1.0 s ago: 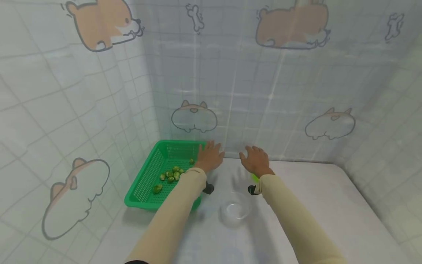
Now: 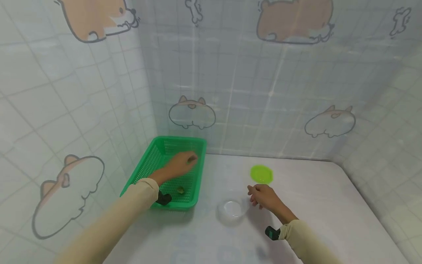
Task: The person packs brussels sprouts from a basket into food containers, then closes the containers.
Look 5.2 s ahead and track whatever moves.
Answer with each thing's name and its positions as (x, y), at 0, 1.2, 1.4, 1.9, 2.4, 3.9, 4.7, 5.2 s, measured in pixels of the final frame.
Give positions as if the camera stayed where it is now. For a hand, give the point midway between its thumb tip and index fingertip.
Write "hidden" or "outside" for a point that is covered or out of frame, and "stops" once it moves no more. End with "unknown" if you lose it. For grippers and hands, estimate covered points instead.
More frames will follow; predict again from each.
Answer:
round green brussels sprout: (181, 190) (181, 190) (181, 190) (182, 190) (182, 190) (206, 179) (230, 195) (238, 199)
left hand: (191, 161) (177, 188) (176, 191) (177, 191) (177, 191) (201, 182) (226, 197) (232, 202)
right hand: (243, 193) (242, 212) (242, 213) (243, 212) stops

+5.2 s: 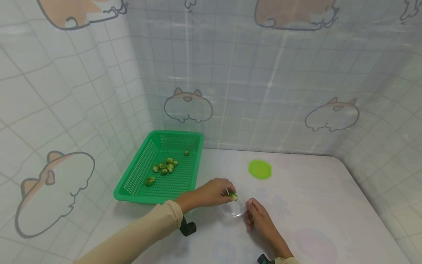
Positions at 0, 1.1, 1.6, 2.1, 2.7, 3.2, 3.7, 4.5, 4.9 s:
round green brussels sprout: (234, 197) (238, 207) stops
left hand: (229, 200) (231, 210) (232, 208) (231, 198) (215, 181) (193, 175) (171, 172) (151, 176) (149, 179)

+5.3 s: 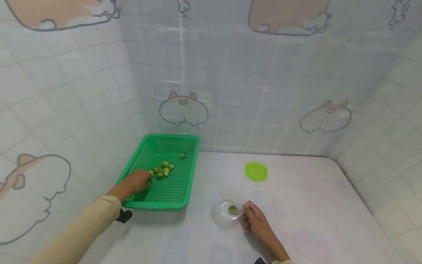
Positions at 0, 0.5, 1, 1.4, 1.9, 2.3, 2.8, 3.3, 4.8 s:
oblong green brussels sprout: (148, 183) (147, 185) (150, 184) (156, 179) (164, 178) (172, 179) (186, 183) (199, 187) (233, 207)
left hand: (142, 187) (143, 188) (147, 186) (152, 181) (161, 180) (169, 181) (183, 185) (198, 190) (232, 212)

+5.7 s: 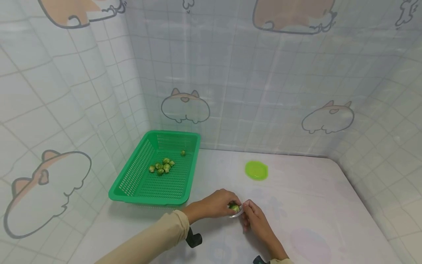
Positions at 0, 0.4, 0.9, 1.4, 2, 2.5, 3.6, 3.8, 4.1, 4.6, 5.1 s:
oblong green brussels sprout: (235, 208) (234, 209) (232, 207) (227, 213) stops
left hand: (233, 213) (233, 213) (233, 213) (231, 210) (226, 202) (219, 195) (195, 177) (189, 175) (179, 173) (162, 171) (155, 170)

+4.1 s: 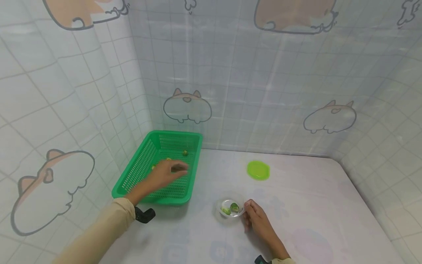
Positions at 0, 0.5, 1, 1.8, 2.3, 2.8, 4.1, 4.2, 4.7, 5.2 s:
small pale green brussels sprout: hidden hidden hidden hidden hidden hidden (166, 162) (167, 162) (173, 164) (185, 168)
left hand: (181, 172) (165, 171) (157, 170) (155, 162) (157, 164) (157, 167) (161, 163) (161, 163) (167, 165) (179, 170)

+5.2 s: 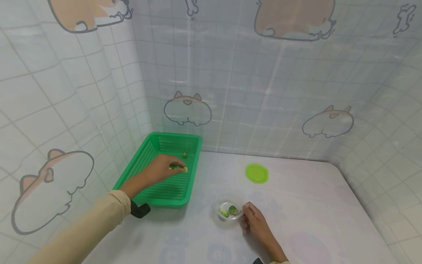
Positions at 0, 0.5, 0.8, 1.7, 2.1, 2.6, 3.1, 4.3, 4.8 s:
small pale green brussels sprout: (185, 169) (197, 178) (204, 184) (229, 205) (232, 209) (234, 212) (234, 213) (230, 215) (230, 215)
left hand: (179, 171) (191, 180) (199, 186) (224, 207) (228, 212) (229, 216) (229, 218) (230, 210) (225, 199)

